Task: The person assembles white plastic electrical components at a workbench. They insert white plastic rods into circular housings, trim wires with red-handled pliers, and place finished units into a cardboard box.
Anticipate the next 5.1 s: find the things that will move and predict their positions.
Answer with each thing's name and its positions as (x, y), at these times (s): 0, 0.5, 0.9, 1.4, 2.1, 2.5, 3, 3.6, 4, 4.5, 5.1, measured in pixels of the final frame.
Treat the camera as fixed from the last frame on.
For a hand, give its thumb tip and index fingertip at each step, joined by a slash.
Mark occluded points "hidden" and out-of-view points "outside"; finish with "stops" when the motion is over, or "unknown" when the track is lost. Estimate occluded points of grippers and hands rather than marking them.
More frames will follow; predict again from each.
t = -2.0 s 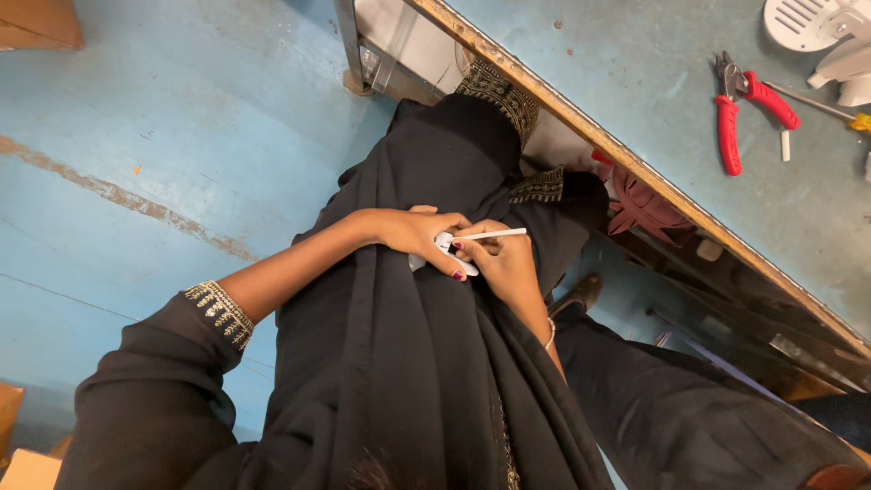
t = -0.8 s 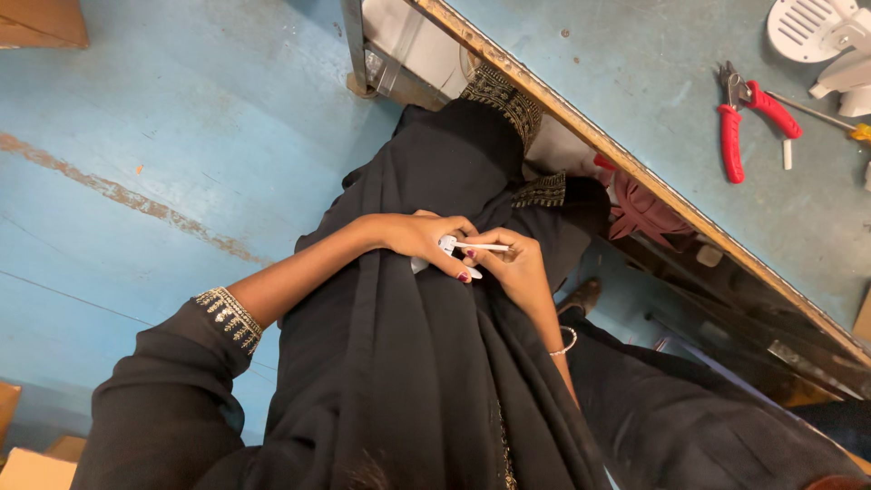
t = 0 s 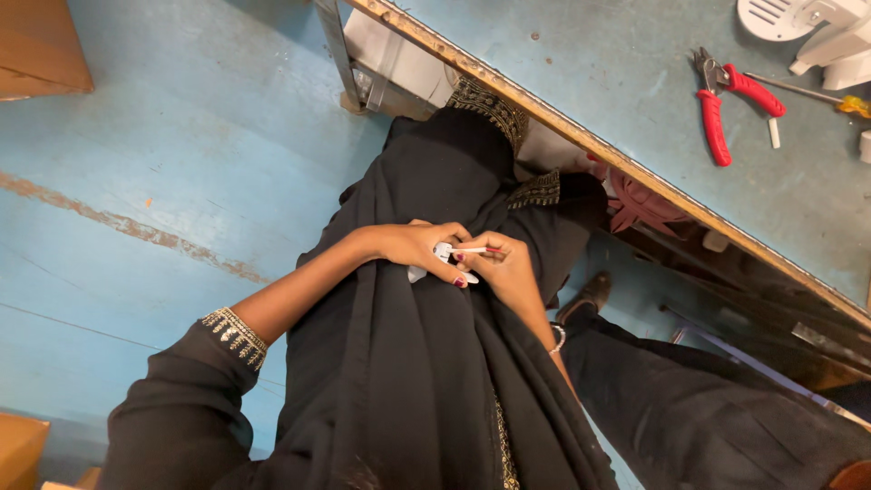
white slotted plastic housing: (440, 263) (424, 252) (503, 235) outside outside stops
white plastic rod: (468, 250) (459, 244) (556, 224) hidden hidden hidden hidden hidden hidden hidden hidden
left hand: (458, 283)/(467, 245) (449, 260)/(458, 242) (473, 205)/(479, 186) (570, 32)/(567, 26) (566, 33)/(560, 31) outside outside outside outside stops
right hand: (462, 253)/(460, 250) (462, 255)/(469, 242) (545, 244)/(539, 237) outside outside outside outside outside outside outside outside

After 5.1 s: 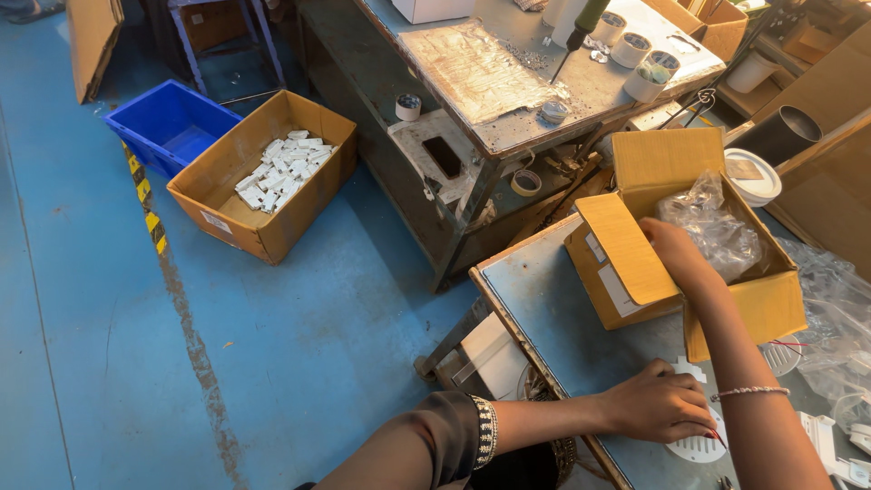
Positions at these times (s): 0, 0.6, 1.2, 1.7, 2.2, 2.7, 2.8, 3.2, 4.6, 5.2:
white slotted plastic housing: (697, 422) (695, 425) (695, 425) (695, 428) outside outside outside outside outside outside
white plastic rod: hidden hidden (702, 200) outside outside outside outside outside outside outside
white plastic rod: hidden hidden (700, 195) outside outside outside outside outside outside outside
left hand: (702, 438)/(707, 433) (702, 440)/(705, 433) (698, 439)/(700, 432) (689, 422)/(697, 417) outside outside outside outside outside outside
right hand: (630, 244)/(634, 234) (623, 256)/(618, 256) (696, 195)/(663, 200) outside/(841, 341) outside outside outside outside outside outside

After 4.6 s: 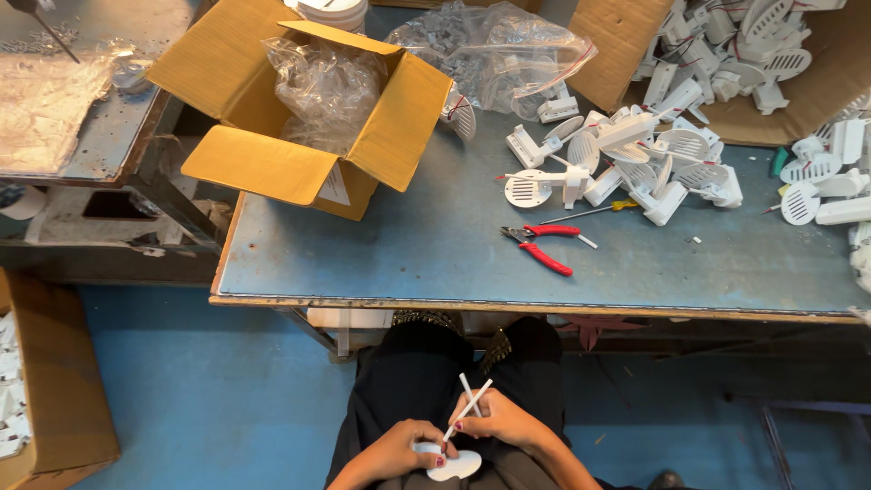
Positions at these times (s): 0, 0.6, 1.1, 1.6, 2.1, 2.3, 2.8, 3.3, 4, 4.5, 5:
white slotted plastic housing: (449, 461) (447, 472) (449, 474) (439, 474) (443, 474) (447, 466) (460, 473) (480, 412) (477, 402) (487, 379) (490, 388)
white plastic rod: (468, 408) (462, 432) (466, 432) (448, 443) (441, 444) (460, 432) (452, 450) (480, 375) (487, 409) (495, 390) hidden
white plastic rod: (470, 393) (456, 421) (455, 432) (472, 449) (469, 440) (457, 425) (476, 456) (504, 342) (514, 431) (518, 409) (514, 405)
left hand: (439, 467)/(450, 457) (438, 476)/(444, 453) (440, 481)/(446, 453) (433, 482)/(437, 459) (433, 482)/(435, 462) (438, 475)/(439, 455) (452, 482)/(451, 455) (475, 420)/(472, 402) (470, 415)/(465, 387) (477, 395)/(476, 368) (484, 401)/(480, 375)
right hand: (460, 423)/(460, 425) (451, 453)/(453, 454) (444, 457)/(452, 460) (440, 464)/(451, 461) (436, 459)/(446, 461) (449, 455)/(446, 452) (444, 472)/(455, 453) (490, 353)/(478, 350) (507, 407)/(495, 420) (498, 400)/(499, 391) (503, 390)/(503, 389)

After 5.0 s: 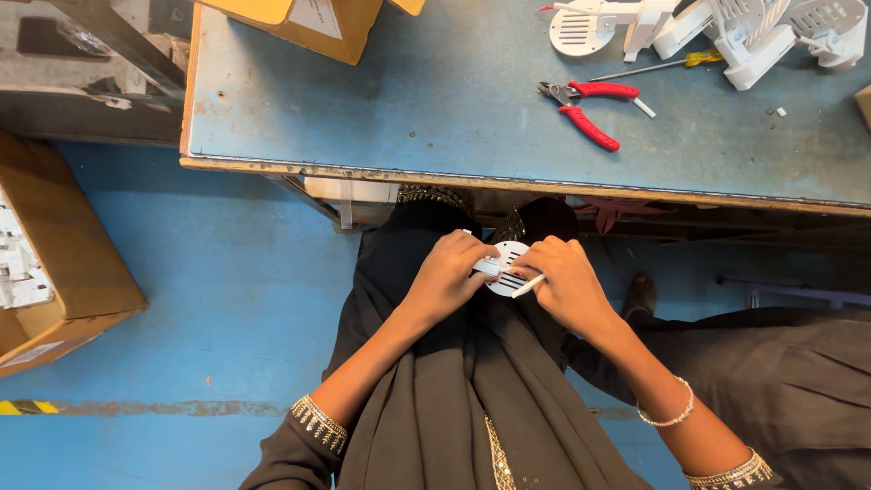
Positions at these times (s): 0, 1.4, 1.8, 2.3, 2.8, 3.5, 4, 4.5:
white plastic rod: (528, 286) (520, 304) (539, 295) (526, 285) (526, 304) (600, 283) (542, 294) (542, 304)
left hand: (496, 280)/(495, 254) (498, 293)/(501, 272) (499, 287)/(496, 263) (498, 277)/(495, 255) (498, 284)/(503, 265) (507, 274)/(499, 249) (507, 284)/(508, 262) (510, 287)/(508, 264)
right hand: (518, 270)/(518, 269) (520, 295)/(518, 290) (523, 287)/(520, 279) (534, 279)/(528, 276) (538, 289)/(519, 278) (563, 276)/(562, 247) (537, 280)/(534, 275) (538, 289)/(528, 276)

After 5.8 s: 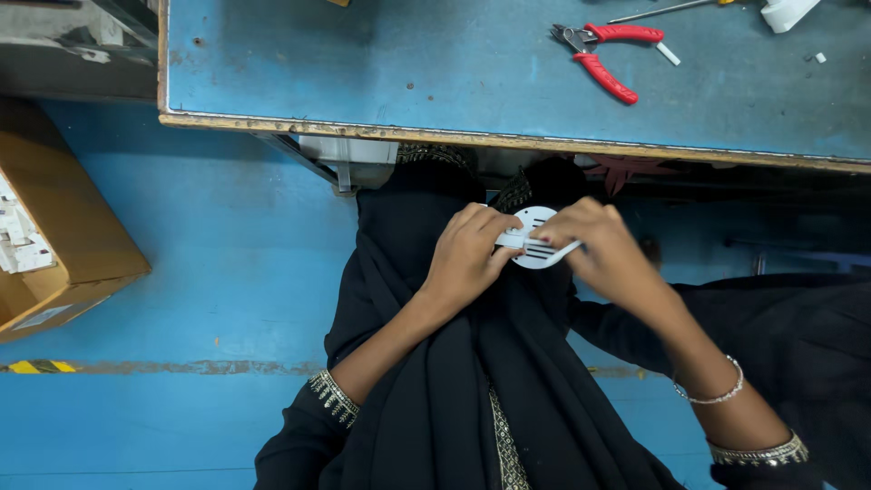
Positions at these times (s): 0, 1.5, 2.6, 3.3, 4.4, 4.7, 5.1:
white slotted plastic housing: (528, 238) (519, 198) (520, 53) (524, 51) (546, 22) stops
white plastic rod: (538, 242) (547, 204) (535, 53) (548, 52) (579, 12) (576, 2) (580, 4)
white plastic rod: (563, 253) (587, 230) (563, 69) (577, 77) (604, 24) (607, 4) outside
left hand: (517, 250)/(517, 225) (528, 214)/(501, 176) (533, 82)/(510, 50) (532, 80)/(513, 44) (548, 59)/(523, 26) stops
right hand: (551, 243)/(539, 234) (535, 211)/(534, 195) (527, 54)/(544, 57) (535, 64)/(545, 59) (562, 27)/(564, 36) (560, 17)/(562, 9) (567, 23)/(571, 9)

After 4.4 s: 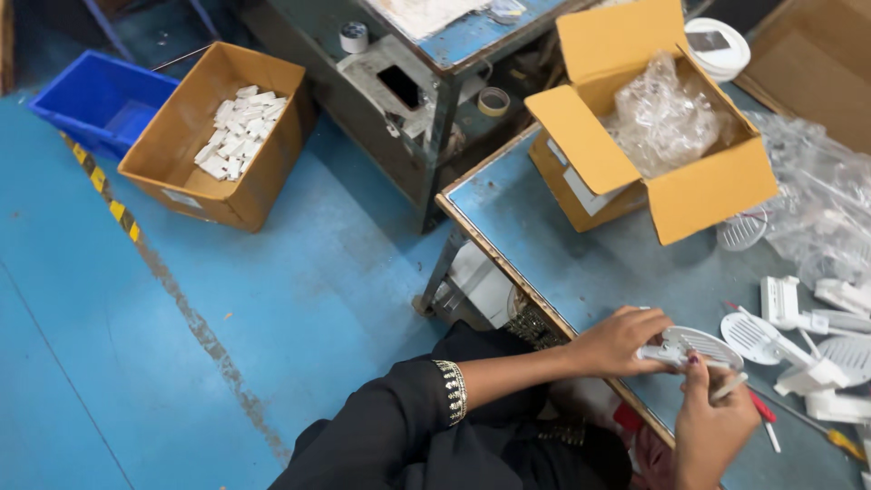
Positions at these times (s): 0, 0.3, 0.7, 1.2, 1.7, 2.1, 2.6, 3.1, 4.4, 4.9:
white slotted plastic housing: (687, 350) (687, 342) (687, 346) (686, 348) (687, 346) (687, 347) (666, 352) (662, 352) (605, 311) (601, 303)
white plastic rod: (713, 363) (712, 356) (712, 358) (705, 360) (706, 367) (707, 366) (682, 368) (685, 370) (675, 392) (659, 378)
white plastic rod: (728, 387) (736, 376) (741, 374) (721, 374) (727, 377) (719, 377) (702, 385) (701, 391) (710, 414) (749, 386)
left hand: (673, 372)/(668, 338) (675, 371)/(668, 331) (676, 373)/(668, 335) (673, 371)/(664, 339) (673, 371)/(664, 339) (670, 367)/(667, 333) (654, 372)/(653, 341) (649, 372)/(654, 340) (645, 390)/(671, 377) (650, 377)/(653, 371)
right hand: (694, 361)/(691, 368) (694, 354)/(698, 350) (695, 361)/(703, 355) (687, 354)/(696, 368) (690, 361)/(696, 357) (682, 349)/(691, 354) (670, 361)/(675, 367) (669, 362)/(677, 364) (667, 391)/(661, 382) (744, 397)/(741, 375)

